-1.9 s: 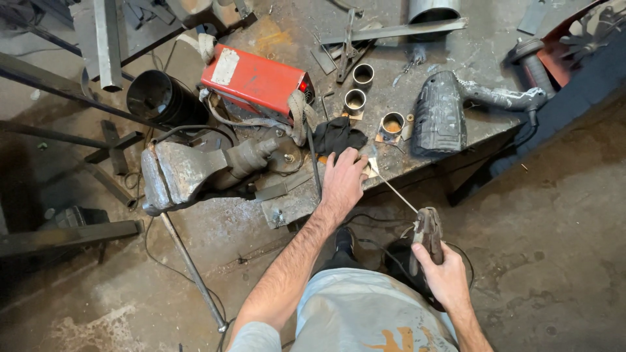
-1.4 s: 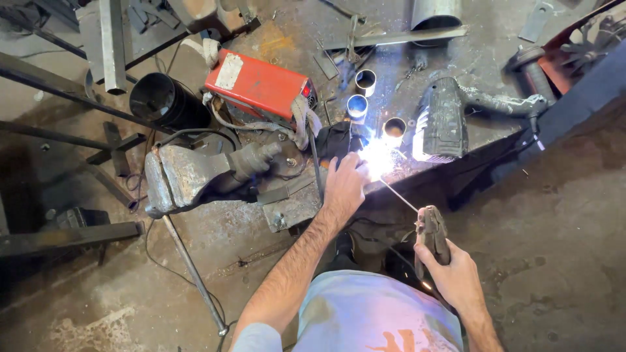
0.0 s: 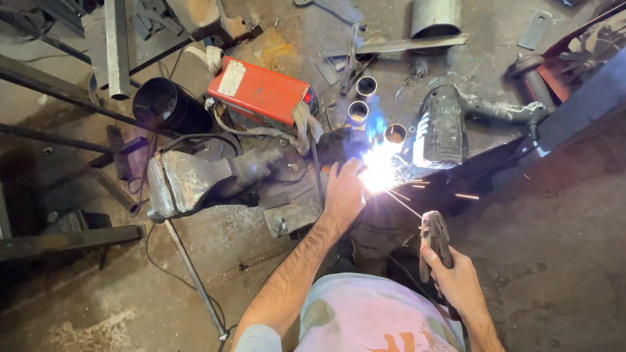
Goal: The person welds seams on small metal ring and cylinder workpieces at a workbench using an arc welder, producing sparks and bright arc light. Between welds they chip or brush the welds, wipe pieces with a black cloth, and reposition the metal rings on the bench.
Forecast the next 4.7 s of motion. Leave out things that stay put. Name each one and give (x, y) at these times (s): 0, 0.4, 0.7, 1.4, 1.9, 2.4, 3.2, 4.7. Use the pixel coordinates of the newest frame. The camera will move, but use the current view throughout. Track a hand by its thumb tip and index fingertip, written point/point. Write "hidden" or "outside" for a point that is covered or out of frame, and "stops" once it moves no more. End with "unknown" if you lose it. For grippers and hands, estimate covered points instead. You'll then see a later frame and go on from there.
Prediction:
welding electrode holder with rod: (435, 240) (448, 237) (443, 238) (432, 237) (430, 237) (441, 240) (458, 238) (371, 266)
metal ring on pale square plate: hidden (366, 172) (366, 174) (366, 173) (367, 174) (367, 175) (368, 178) (343, 176)
left hand: (364, 190)/(366, 170) (364, 184)/(365, 170) (364, 185)/(365, 171) (364, 184)/(365, 170) (364, 184)/(365, 168) (365, 184)/(365, 165) (366, 188)/(366, 167) (308, 202)/(311, 170)
right hand: (424, 248)/(425, 260) (436, 249)/(435, 256) (433, 249)/(432, 256) (422, 249)/(425, 254) (420, 250)/(424, 249) (430, 255)/(432, 256) (449, 256)/(450, 251) (358, 278)/(385, 271)

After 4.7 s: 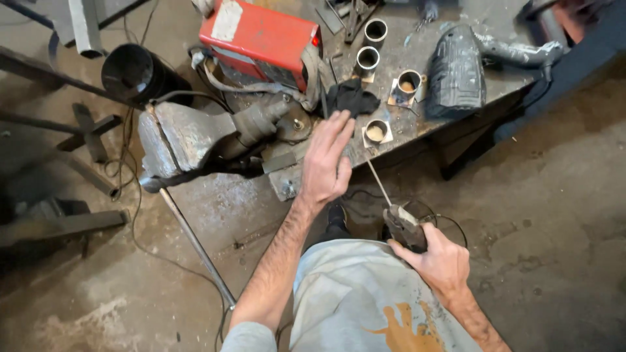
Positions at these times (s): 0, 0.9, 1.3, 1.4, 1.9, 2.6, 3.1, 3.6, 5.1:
welding electrode holder with rod: (405, 228) (396, 224) (396, 221) (396, 220) (396, 219) (397, 218) (398, 217) (400, 231) (440, 240)
left hand: (343, 158)/(349, 120) (353, 169)/(369, 128) (361, 172)/(381, 136) (364, 173)/(383, 138) (370, 177)/(390, 142) (371, 174)/(391, 142) (372, 175)/(390, 142) (316, 145)/(322, 107) (355, 133)/(376, 114)
right hand: (392, 241)/(421, 232) (382, 238)/(412, 230) (382, 236)/(413, 229) (382, 236)/(412, 228) (382, 234)/(412, 227) (383, 232)/(413, 226) (383, 232)/(413, 225) (386, 243)/(413, 231) (416, 246)/(446, 245)

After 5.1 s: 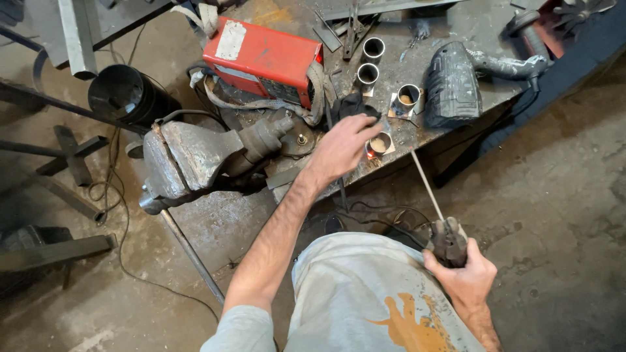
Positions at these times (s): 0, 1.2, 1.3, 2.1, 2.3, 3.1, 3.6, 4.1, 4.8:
welding electrode holder with rod: (449, 241) (465, 240) (468, 238) (432, 232) (426, 224) (425, 217) stops
metal ring on pale square plate: (379, 144) (389, 125) (386, 135) (381, 139) stops
left hand: (358, 142)/(377, 122) (380, 137)/(376, 116) (387, 148)/(379, 128) (362, 132)/(371, 103) (368, 152)/(379, 112) (379, 173)/(398, 131) (388, 180)/(409, 143) (396, 183)/(419, 149) (393, 182)/(414, 149)
right hand: (426, 249)/(455, 245) (443, 248)/(471, 246) (446, 247)/(474, 246) (421, 245)/(444, 232) (417, 238)/(442, 228) (416, 231)/(442, 223) stops

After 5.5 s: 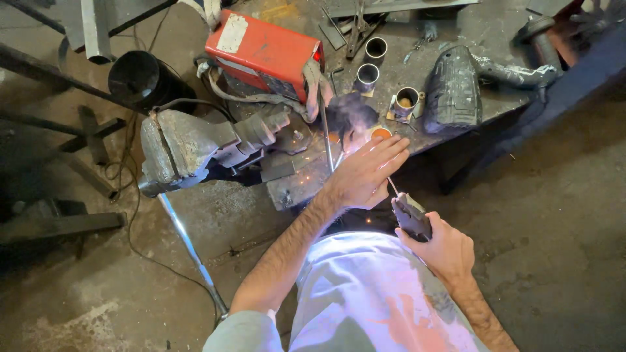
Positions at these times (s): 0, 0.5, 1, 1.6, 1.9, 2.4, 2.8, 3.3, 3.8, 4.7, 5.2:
welding electrode holder with rod: (412, 217) (410, 221) (407, 230) (442, 245) (465, 252) (496, 262) (580, 230) (573, 209) (566, 203) (566, 203) (577, 210)
black cloth: (350, 113) (350, 113) (350, 113) (350, 113) (350, 113) (350, 113) (375, 108) (351, 110) (347, 113) (390, 164) (403, 151)
left hand: (383, 181)/(404, 150) (374, 176)/(396, 144) (328, 153)/(339, 113) (327, 147)/(338, 114) (316, 133)/(320, 103) (327, 107)/(330, 73) (364, 110)/(365, 89) (353, 122)/(339, 106) (351, 132)/(345, 116) (401, 173)/(396, 168) (407, 163)/(412, 146)
right hand: (399, 232)/(427, 225) (399, 235)/(424, 228) (396, 242)/(420, 233) (419, 250)/(445, 235) (440, 254)/(468, 240) (467, 264)/(487, 257) (554, 243)/(552, 237) (553, 224)/(551, 218) (548, 220)/(547, 215) (548, 220)/(548, 215) (557, 227)/(559, 216)

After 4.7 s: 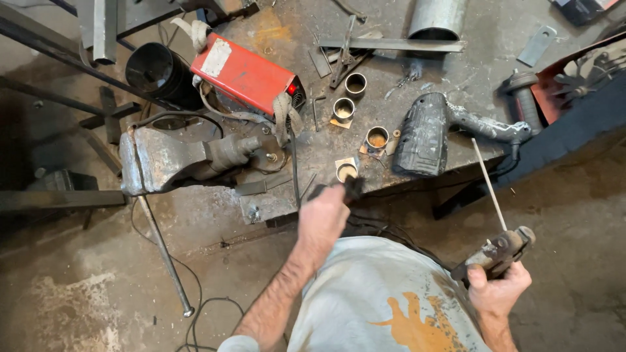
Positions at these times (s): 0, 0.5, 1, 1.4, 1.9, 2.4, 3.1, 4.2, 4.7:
welding electrode holder with rod: (497, 252) (503, 261) (487, 268) (493, 266) (491, 268) (491, 271) (495, 267) (493, 262) (491, 258)
black cloth: (339, 190) (356, 179) (325, 189) (345, 175) (326, 158) (354, 185) (360, 208) (341, 162) (350, 167)
metal ring on pale square plate: (346, 172) (346, 172) (346, 172) (346, 172) (346, 172) (370, 173) (312, 142) stops
left hand: (344, 201)/(341, 195) (356, 191)/(361, 176) (329, 202)/(324, 191) (347, 189)/(352, 172) (328, 167)/(322, 159) (351, 195)/(348, 184) (355, 219)/(355, 204) (345, 160)/(338, 148) (347, 183)/(351, 169)
right hand: (473, 267)/(483, 260) (478, 275)/(491, 263) (465, 281)/(479, 273) (469, 277)/(480, 271) (468, 279)/(479, 273) (469, 281)/(480, 273) (473, 277)/(482, 270) (471, 274)/(480, 272) (470, 270)/(477, 266)

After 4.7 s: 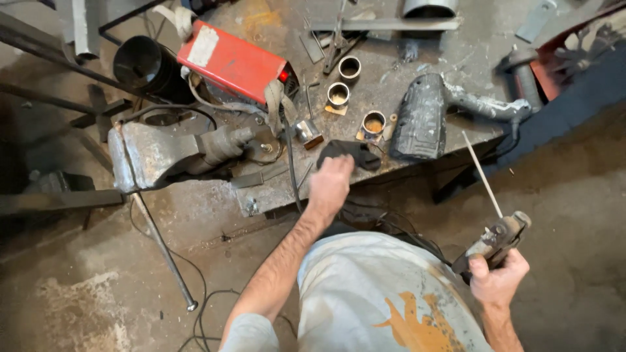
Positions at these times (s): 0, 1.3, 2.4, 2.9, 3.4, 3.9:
welding electrode holder with rod: (496, 241) (503, 256) (494, 249) (481, 261) (475, 263) (470, 260)
black cloth: (348, 154) (367, 38) (354, 114) (337, 124) (287, 128) (280, 167)
short metal ring: (349, 68) (349, 68) (349, 68) (349, 68) (349, 68) (348, 149)
left hand: (346, 170)/(349, 155) (368, 52)/(359, 40) (336, 109)/(335, 103) (322, 137)/(321, 126) (329, 161)/(328, 125) (344, 166)/(351, 129)
right hand: (474, 254)/(482, 249) (478, 264)/(485, 264) (471, 263)/(478, 259) (460, 273)/(467, 269) (452, 273)/(462, 267) (447, 274)/(457, 270)

